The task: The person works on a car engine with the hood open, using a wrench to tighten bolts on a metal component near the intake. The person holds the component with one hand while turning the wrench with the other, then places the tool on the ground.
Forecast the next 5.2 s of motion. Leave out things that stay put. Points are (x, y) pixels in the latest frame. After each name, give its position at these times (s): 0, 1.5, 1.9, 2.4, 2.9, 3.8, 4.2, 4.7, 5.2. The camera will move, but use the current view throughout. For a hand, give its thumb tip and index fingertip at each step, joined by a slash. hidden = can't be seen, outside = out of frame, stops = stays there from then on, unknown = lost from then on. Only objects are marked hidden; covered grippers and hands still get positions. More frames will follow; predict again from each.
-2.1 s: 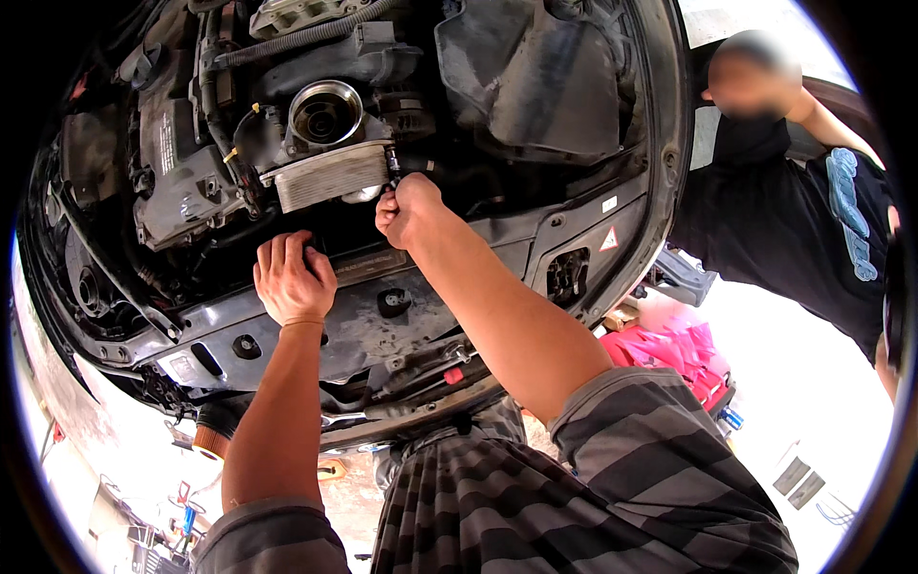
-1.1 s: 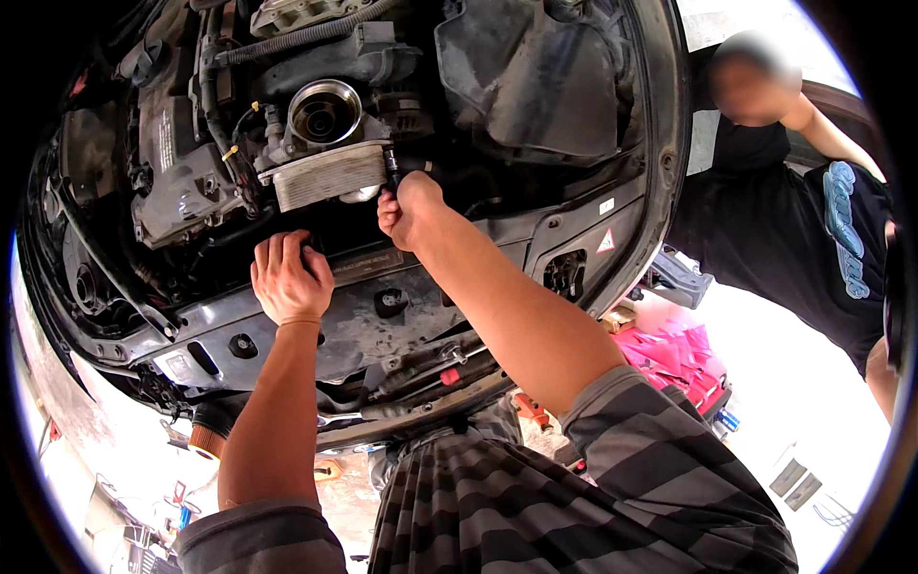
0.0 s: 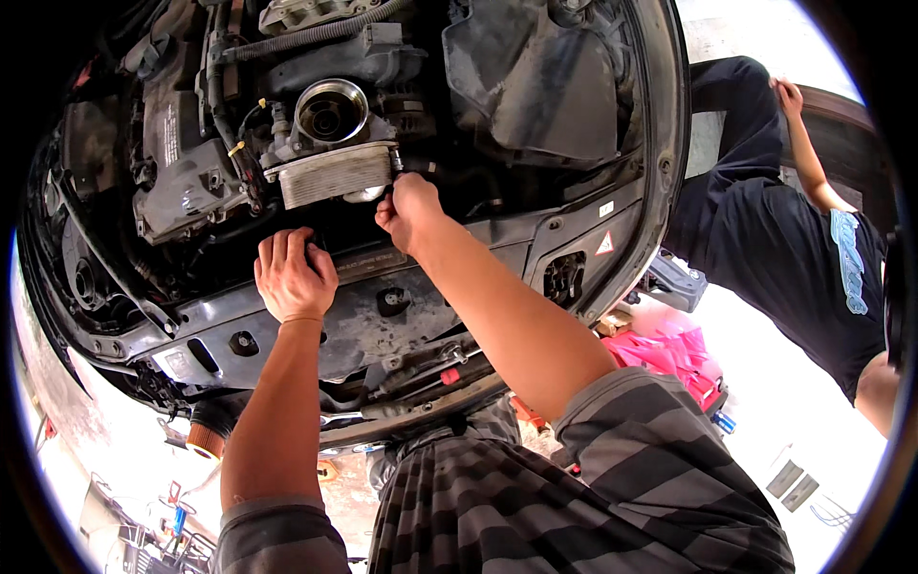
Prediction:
chrome socket with dark extension: (397, 165) (402, 162) (402, 164) (402, 169) (404, 168) (397, 181) (282, 195) stops
left hand: (311, 246)/(309, 230) (314, 246)/(310, 232) (314, 246)/(310, 232) (314, 246)/(311, 233) (314, 244)/(311, 232) (317, 238)/(314, 230) (282, 204)/(293, 211) (286, 192)/(285, 199) (287, 189)/(289, 197)
right hand: (407, 179)/(399, 190) (408, 175)/(400, 190) (405, 173)/(395, 190) (412, 173)/(405, 186) (412, 181)/(402, 187) (403, 196)/(397, 201) (291, 215)/(288, 219) (302, 206)/(278, 210) (301, 212)/(281, 213)

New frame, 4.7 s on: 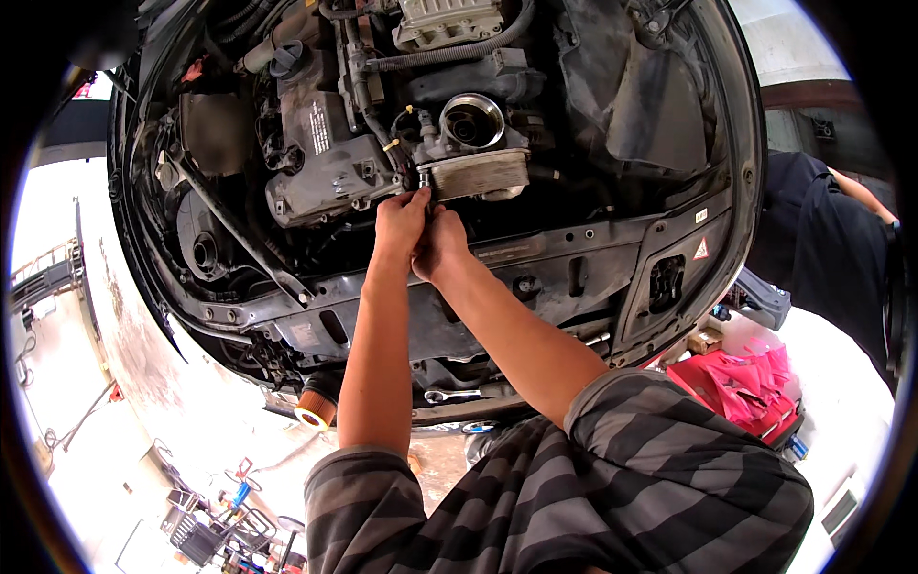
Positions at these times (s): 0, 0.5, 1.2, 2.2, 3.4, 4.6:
chrome socket with dark extension: (426, 187) (426, 187) (436, 187) (440, 185) (427, 185) (401, 195)
left hand: (429, 188)/(424, 196) (430, 186)/(428, 194) (436, 184)/(435, 190) (438, 180)/(434, 188) (430, 186)/(435, 199) (411, 206)/(405, 212)
right hand: (440, 203)/(418, 204) (440, 207)/(423, 207) (447, 203)/(427, 207) (443, 199)/(428, 204) (564, 186)/(569, 184) (553, 197)/(560, 191)

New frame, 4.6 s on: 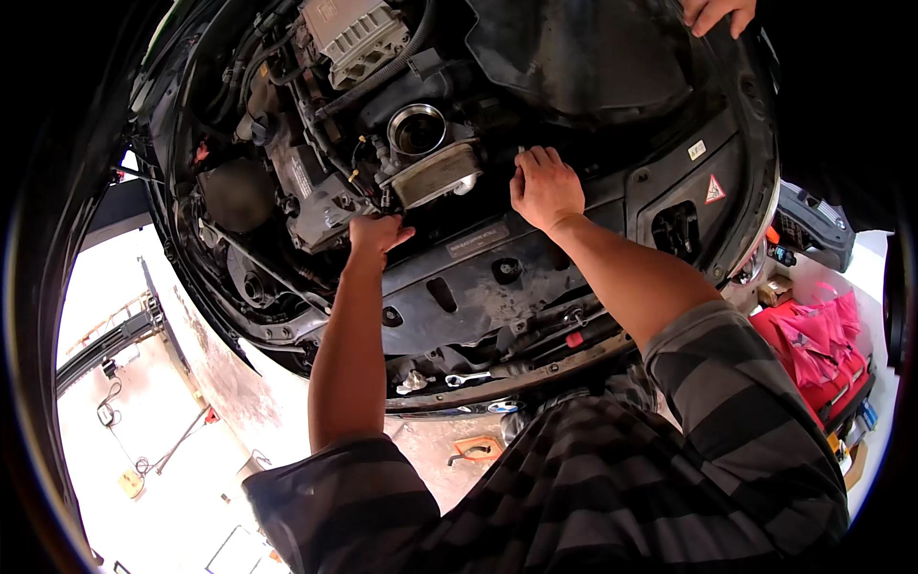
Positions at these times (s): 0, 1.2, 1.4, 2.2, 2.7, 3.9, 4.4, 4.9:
chrome socket with dark extension: (387, 210) (400, 221) (424, 225) (447, 208) (452, 211) (451, 206) hidden hidden
left hand: (398, 216)/(396, 222) (408, 228)/(402, 220) (423, 215)/(425, 217) (439, 196)/(450, 186) (445, 197)/(457, 185) (452, 195)/(467, 197) (451, 196)/(459, 198) (455, 196)/(471, 199)
right hand: (519, 174)/(523, 166) (523, 173)/(525, 168) (524, 175)/(525, 170) (536, 170)/(537, 166) (540, 168)/(542, 164) (447, 216)/(460, 217) (450, 222)/(460, 211) (439, 232)/(446, 215)

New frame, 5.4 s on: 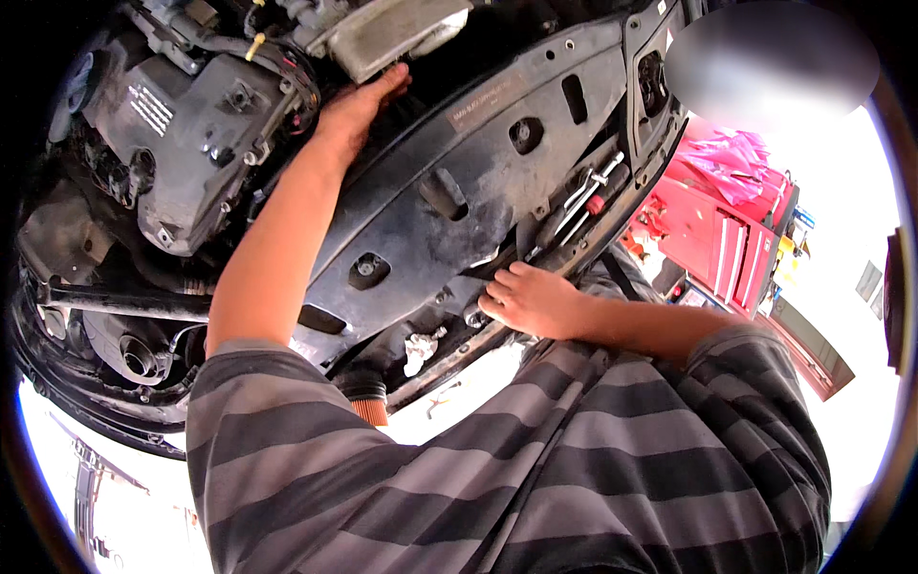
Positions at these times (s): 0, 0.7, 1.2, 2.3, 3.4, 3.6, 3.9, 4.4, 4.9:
ratchet wrench with dark grip: (502, 298) (479, 189) (438, 82) (456, 73) (446, 72) (446, 71) (445, 72) (435, 79) (438, 82)
left hand: (404, 66)/(401, 70) (402, 71)/(400, 76) (399, 66)/(397, 76) (400, 69)/(394, 79) (391, 82)/(400, 84) stops
right hand: (507, 313)/(505, 304) (480, 211)/(502, 187) (428, 106)/(466, 80) (417, 104)/(450, 88) (430, 99)/(443, 91) (419, 107)/(447, 89) stops

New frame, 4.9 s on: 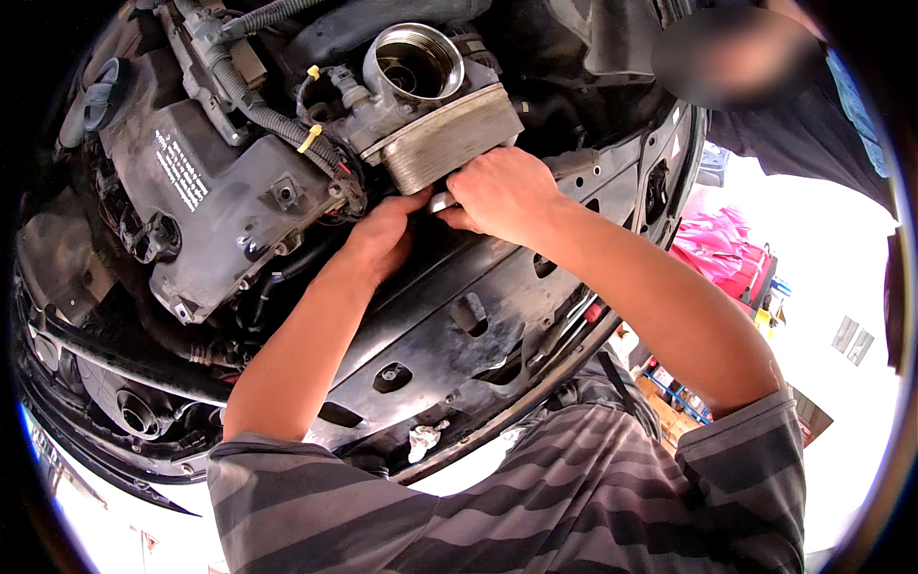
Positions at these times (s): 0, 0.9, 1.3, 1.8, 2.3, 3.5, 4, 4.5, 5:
ratchet wrench with dark grip: (470, 192) (497, 183) (448, 231) (499, 180) (521, 162) (499, 171) (518, 161) (518, 162) (507, 161)
left hand: (429, 183)/(441, 182) (436, 188)/(426, 180) (432, 183)/(439, 185) (433, 185)/(408, 186) (434, 177)/(417, 180) (425, 188)/(424, 184) (426, 188)/(424, 181) (415, 195)/(406, 184) (411, 195)/(404, 191)
right hand: (457, 219)/(477, 202) (484, 158)/(507, 158) (427, 233)/(468, 206) (500, 152)/(512, 163) (549, 115)/(537, 145) (515, 137)/(516, 150) (550, 120)/(534, 142) (551, 115)/(534, 143) (513, 142)/(510, 156)

